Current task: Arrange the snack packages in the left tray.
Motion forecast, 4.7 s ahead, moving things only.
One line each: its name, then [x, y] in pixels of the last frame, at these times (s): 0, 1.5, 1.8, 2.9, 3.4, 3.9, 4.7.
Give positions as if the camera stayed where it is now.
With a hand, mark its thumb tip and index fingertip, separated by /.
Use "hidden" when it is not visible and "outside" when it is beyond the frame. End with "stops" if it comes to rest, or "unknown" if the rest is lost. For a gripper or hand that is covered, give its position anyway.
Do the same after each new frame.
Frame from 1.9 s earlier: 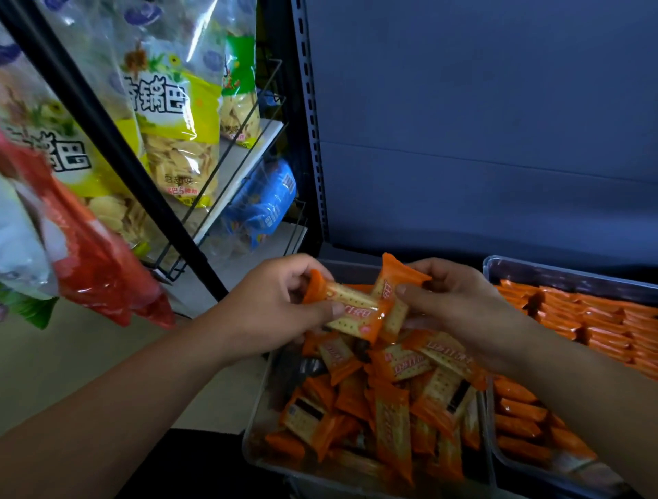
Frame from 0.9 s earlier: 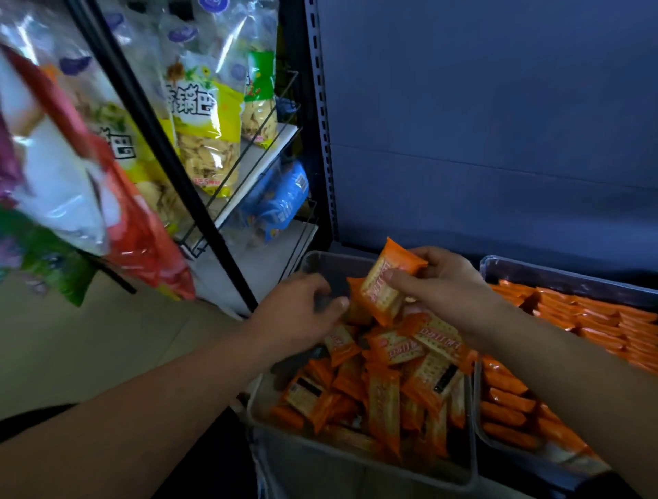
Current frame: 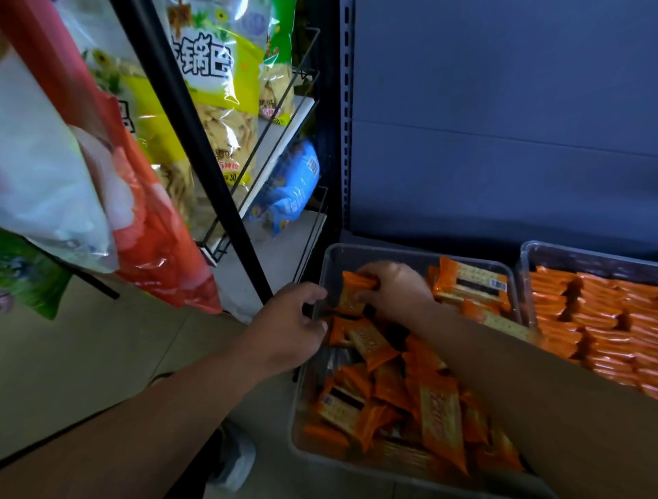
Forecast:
orange cracker packet: [355, 294] [397, 300] stops
orange cracker packet: [369, 343] [371, 359] [375, 361] [419, 276] [424, 277] [445, 282] [419, 293]
orange cracker packet: [501, 327] [502, 335] [503, 340] [479, 283] [497, 272] [497, 268] [470, 284]
orange cracker packet: hidden hidden hidden [459, 283] [480, 284] [476, 277] [446, 290]
left hand: [323, 317]/[324, 287] [396, 358]/[377, 317] [387, 372]/[374, 320] [427, 264]/[433, 263] [426, 263]/[435, 257] [429, 279]/[426, 260] [461, 302]/[423, 261]
right hand: [354, 294]/[354, 270] [501, 303]/[507, 313] [480, 304]/[485, 308] [483, 276]/[469, 273] [488, 269]/[477, 261] [484, 269]/[487, 256] [494, 264]/[461, 260]

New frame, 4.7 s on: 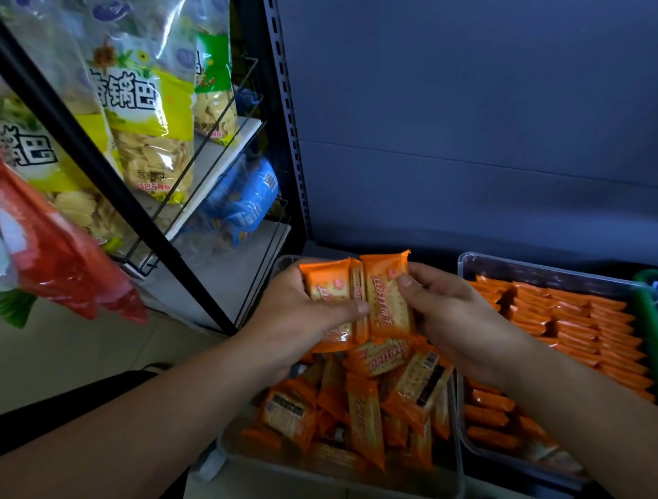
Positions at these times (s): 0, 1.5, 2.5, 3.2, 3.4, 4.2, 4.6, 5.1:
orange cracker packet: [330, 303] [331, 293] [377, 306] [407, 308] [415, 310] [398, 302] [332, 312] [296, 317]
orange cracker packet: [359, 300] [366, 326] hidden hidden hidden hidden hidden hidden
orange cracker packet: [300, 344] [300, 344] hidden [304, 336] [304, 337] [309, 299] [304, 297] hidden
left hand: [369, 312]/[343, 274] [346, 320]/[344, 294] [375, 281]/[392, 273] [297, 344]/[297, 336] [305, 349]/[306, 328] [287, 298]/[295, 285] [288, 295]/[296, 296] [278, 294]/[291, 288]
right hand: [399, 277]/[375, 273] [381, 300]/[379, 287] [384, 276]/[382, 264] [403, 302]/[415, 280] [414, 305]/[419, 284] [400, 301]/[401, 276] [329, 315]/[338, 277] [281, 324]/[299, 285]

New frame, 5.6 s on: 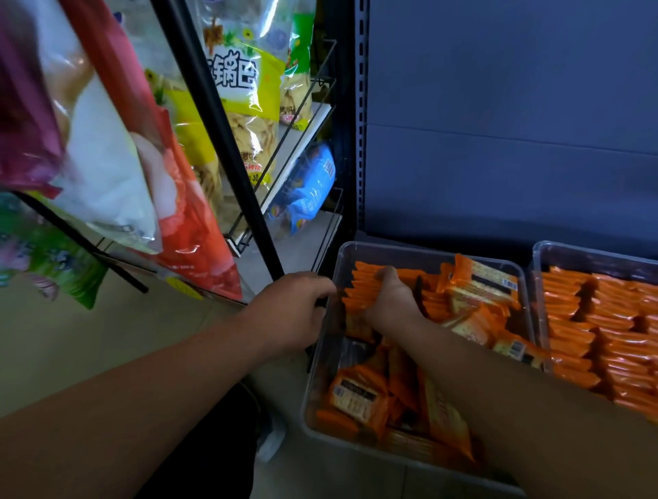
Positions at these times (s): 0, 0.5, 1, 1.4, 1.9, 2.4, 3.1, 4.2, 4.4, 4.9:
orange cracker packet: hidden [402, 323] [398, 328] [398, 326] [393, 340] [405, 289] hidden [421, 285] [421, 285] hidden
orange cracker packet: [486, 281] [486, 281] [486, 281] [486, 281] [486, 281] [486, 281] [504, 263] [468, 239] [473, 258] hidden
orange cracker packet: hidden hidden [485, 296] [485, 296] [485, 296] [485, 296] [490, 279] [462, 245] [443, 226] [469, 252]
left hand: [321, 305]/[332, 297] [396, 316]/[392, 316] [403, 320]/[407, 312] [416, 319]/[416, 312] [400, 322]/[412, 316] [401, 285]/[406, 267] [464, 285]/[465, 265] [420, 243]/[439, 206] [419, 226]/[412, 216] [463, 279]/[443, 255]
right hand: [352, 307]/[375, 273] [461, 300]/[467, 303] [505, 269]/[500, 272] [500, 275]/[497, 281] [500, 276]/[496, 280] [499, 280]/[505, 276] [491, 271]/[489, 271] [465, 247]/[448, 247] [476, 243]/[459, 248] [474, 234]/[453, 242]

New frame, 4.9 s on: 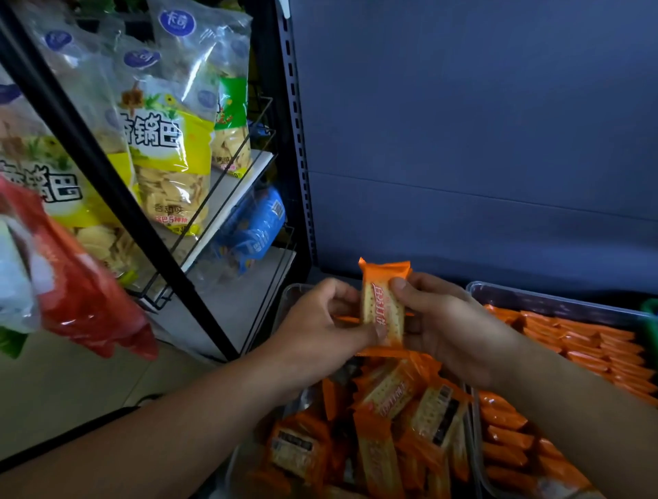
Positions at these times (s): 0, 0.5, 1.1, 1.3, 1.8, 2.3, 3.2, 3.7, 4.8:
orange cracker packet: [382, 307] [348, 329] [345, 350] [347, 356] hidden hidden hidden hidden hidden
orange cracker packet: [332, 398] [332, 398] [332, 398] [332, 406] [325, 350] [331, 355] [305, 371] [310, 383] hidden
orange cracker packet: [389, 392] [389, 392] [389, 392] [389, 392] [389, 392] [389, 392] [389, 392] [377, 380] [376, 348]
orange cracker packet: hidden hidden hidden hidden hidden hidden [321, 407] [321, 407] [321, 368]
left hand: [384, 330]/[367, 305] [298, 333]/[300, 312] [312, 387]/[326, 374] [321, 404]/[349, 397] [306, 312]/[309, 325] [321, 316]/[314, 311] [288, 369]/[293, 366] [301, 371]/[308, 373] [307, 349]/[312, 341]
right hand: [393, 285]/[378, 291] [350, 329]/[350, 309] [348, 349]/[352, 312] [363, 333]/[368, 318] [345, 362]/[346, 333] [326, 400]/[328, 339] [384, 350]/[384, 345] [373, 399]/[367, 350] [390, 355]/[382, 333]

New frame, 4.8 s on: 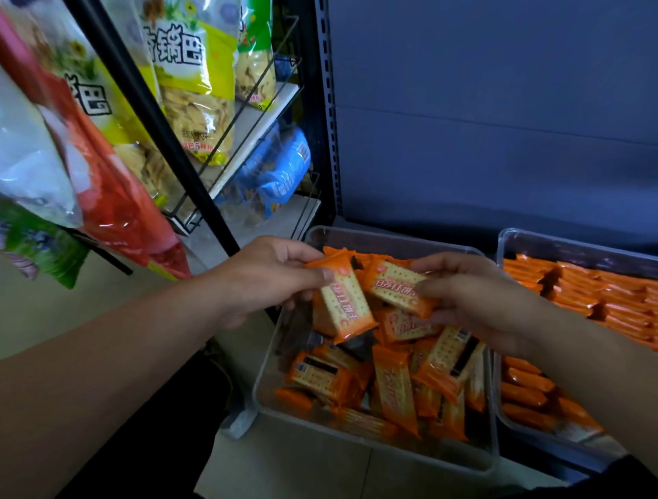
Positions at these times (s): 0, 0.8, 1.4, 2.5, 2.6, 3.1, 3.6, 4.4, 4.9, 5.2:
orange cracker packet: [343, 297] [388, 303] [363, 314] hidden hidden hidden hidden hidden hidden hidden
orange cracker packet: [409, 324] [409, 324] [409, 324] [410, 318] [408, 307] [443, 288] [417, 268] [416, 263] [429, 292] [422, 261]
orange cracker packet: [319, 377] [319, 377] [319, 377] [348, 356] [351, 352] [363, 368] [379, 318] [386, 275] [400, 307] [404, 283]
left hand: [330, 279]/[335, 272] [391, 293]/[388, 242] [363, 318]/[377, 286] [347, 381]/[346, 357] [348, 379]/[355, 345] [364, 399]/[393, 360] [400, 293]/[395, 261] [396, 256]/[382, 245] [427, 275]/[391, 260] [414, 295]/[394, 231]
right hand: [413, 291]/[407, 270] [394, 311]/[389, 283] [466, 303]/[464, 301] [414, 326]/[413, 305] [411, 320]/[414, 298] [446, 293]/[457, 272] [410, 289]/[406, 260] [406, 255]/[397, 256] [419, 260]/[425, 259] [438, 252]/[419, 242]

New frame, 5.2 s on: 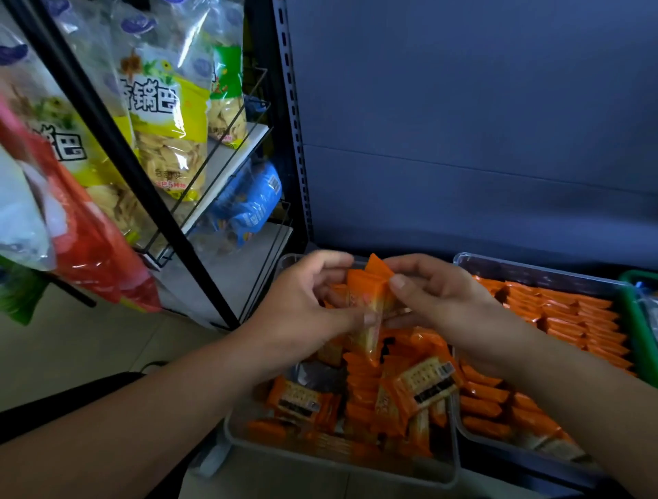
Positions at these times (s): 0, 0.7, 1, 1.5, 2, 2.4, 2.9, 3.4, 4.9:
orange cracker packet: [364, 309] [335, 303] [340, 330] [320, 353] [325, 373] stops
orange cracker packet: [302, 401] [302, 401] [302, 401] [302, 401] [312, 408] [309, 411] [293, 360] [318, 317] [315, 315]
orange cracker packet: hidden hidden hidden hidden hidden hidden [334, 352] [347, 329] [369, 315]
left hand: [374, 319]/[355, 261] [316, 287]/[331, 272] [323, 312]/[328, 289] [264, 378]/[268, 369] [302, 410]/[308, 394] [290, 419]/[301, 405] [306, 362]/[298, 340] [335, 363]/[308, 324] [314, 320]/[330, 270]
right hand: [393, 280]/[378, 271] [398, 270]/[380, 265] [333, 322]/[338, 293] [316, 353]/[320, 318] [329, 357]/[332, 320] [350, 381]/[348, 372] [346, 344]/[337, 321] [345, 320]/[343, 304] [364, 332]/[355, 277]

